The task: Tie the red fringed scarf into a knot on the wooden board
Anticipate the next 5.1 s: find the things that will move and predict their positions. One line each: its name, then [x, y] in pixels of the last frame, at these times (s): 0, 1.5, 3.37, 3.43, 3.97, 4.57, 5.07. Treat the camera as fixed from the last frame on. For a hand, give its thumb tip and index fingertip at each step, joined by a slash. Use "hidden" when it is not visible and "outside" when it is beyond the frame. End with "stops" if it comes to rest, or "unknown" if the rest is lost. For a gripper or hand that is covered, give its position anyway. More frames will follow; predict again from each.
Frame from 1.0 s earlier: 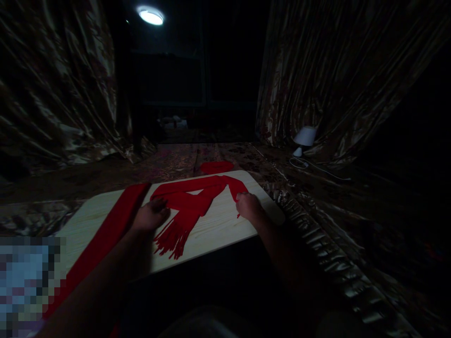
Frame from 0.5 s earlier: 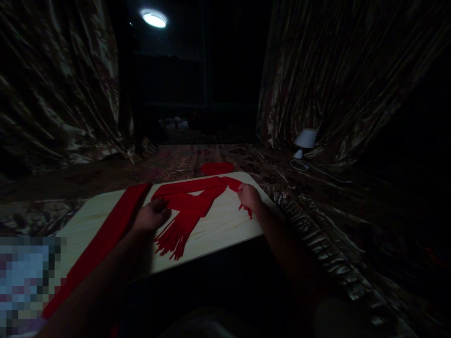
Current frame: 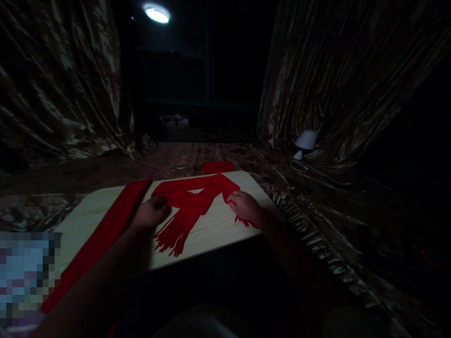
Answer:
left hand: [168, 206]/[166, 199] [168, 206]/[167, 200] [230, 219]/[233, 221] [226, 220]/[228, 221] [224, 214]/[233, 211] [224, 214]/[233, 211] [232, 212]/[243, 207]
right hand: [231, 202]/[228, 203] [236, 208]/[244, 206] [241, 219]/[239, 209] [244, 219]/[243, 208] [239, 239]/[229, 241] [244, 238]/[234, 243] [250, 219]/[238, 218]

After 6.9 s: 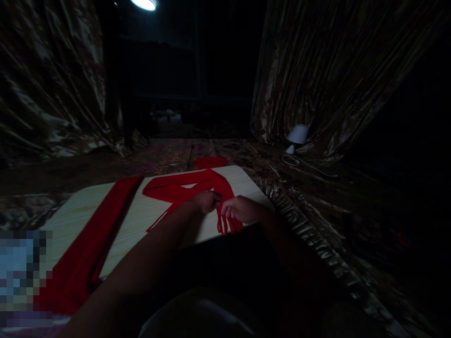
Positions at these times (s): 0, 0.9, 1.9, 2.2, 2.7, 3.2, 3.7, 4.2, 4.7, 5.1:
smartphone with lit screen: [18, 268] [18, 268] [18, 268] [18, 268] [18, 268] [13, 264] [65, 226] [62, 222] [59, 225] [59, 225]
left hand: [218, 204]/[224, 202] [168, 193]/[168, 187] [156, 205]/[160, 204] [157, 205]/[160, 206] [110, 221]/[104, 217] [38, 272]/outside [73, 237]/[38, 236] [76, 230]/[41, 231] [147, 203]/[143, 192] [179, 204]/[178, 193]
right hand: [234, 217]/[222, 221] [242, 186]/[237, 184] [241, 188]/[240, 186] stops

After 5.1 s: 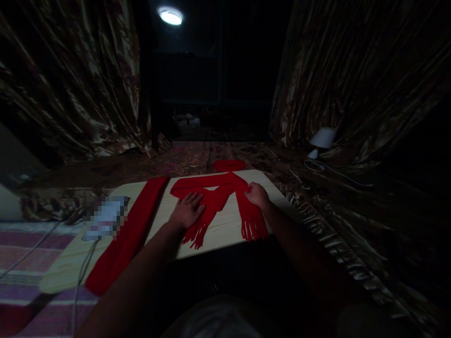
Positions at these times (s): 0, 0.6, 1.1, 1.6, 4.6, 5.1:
left hand: [203, 205]/[202, 194] [204, 206]/[202, 195] [204, 206]/[202, 194] [204, 206]/[202, 195] [213, 194]/[212, 193] [212, 194]/[214, 193]
right hand: [245, 192]/[246, 187] [241, 190]/[247, 186] [242, 199]/[240, 187] [237, 185]/[230, 172] [237, 177]/[238, 175] [246, 170]/[247, 169]

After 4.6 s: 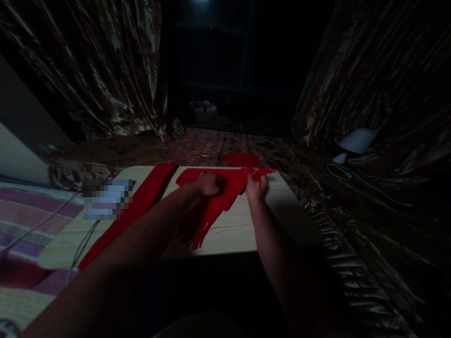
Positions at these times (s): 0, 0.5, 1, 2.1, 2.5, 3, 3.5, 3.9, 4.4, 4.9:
red fringed scarf: [227, 188] [227, 187] [222, 191] [220, 192] [216, 192] [212, 189] stops
left hand: [221, 191]/[220, 188] [220, 190]/[222, 190] [222, 194]/[225, 191] [217, 188]/[221, 183] [216, 187]/[220, 184] [210, 206]/[207, 204] [209, 192]/[210, 185] [214, 197]/[215, 186] [216, 196]/[214, 189] [217, 192]/[211, 185]
right hand: [249, 174]/[251, 173] [261, 168]/[262, 167] [231, 176]/[231, 170] [228, 184]/[230, 180] [219, 191]/[220, 192] [218, 192]/[218, 189] [218, 187]/[220, 184] [220, 183]/[218, 178] [216, 182]/[219, 183] [207, 179]/[208, 179]

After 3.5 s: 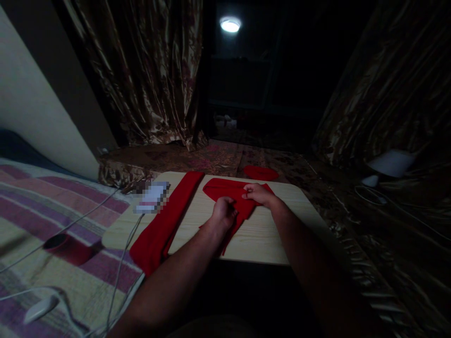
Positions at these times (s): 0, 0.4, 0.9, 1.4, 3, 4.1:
left hand: [235, 201]/[236, 195] [239, 207]/[240, 196] [241, 206]/[239, 199] [243, 203]/[236, 195] [235, 203]/[231, 199] [238, 212]/[236, 214]
right hand: [242, 197]/[244, 195] [244, 194]/[241, 189] [240, 193]/[242, 194] [233, 189]/[233, 189] [244, 192]/[240, 187] [242, 196]/[238, 190]

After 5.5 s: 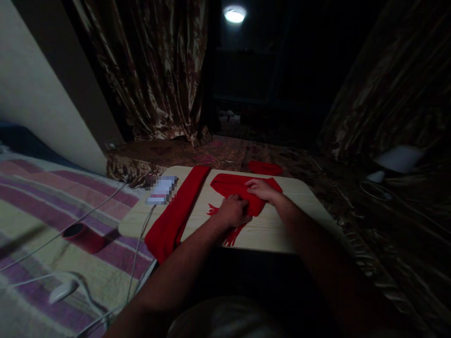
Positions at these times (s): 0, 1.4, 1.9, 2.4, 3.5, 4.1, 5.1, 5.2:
left hand: [251, 217]/[247, 208] [242, 210]/[242, 212] [256, 219]/[247, 211] [251, 209]/[248, 208] [238, 230]/[245, 225] [234, 208]/[232, 209] [251, 209]/[248, 204] [250, 211]/[248, 208]
right hand: [247, 191]/[244, 186] [254, 213]/[251, 205] [257, 207]/[255, 205] [257, 208]/[256, 207] [257, 214]/[252, 210] [256, 213]/[253, 208] [258, 207]/[256, 205] [259, 208]/[255, 205]

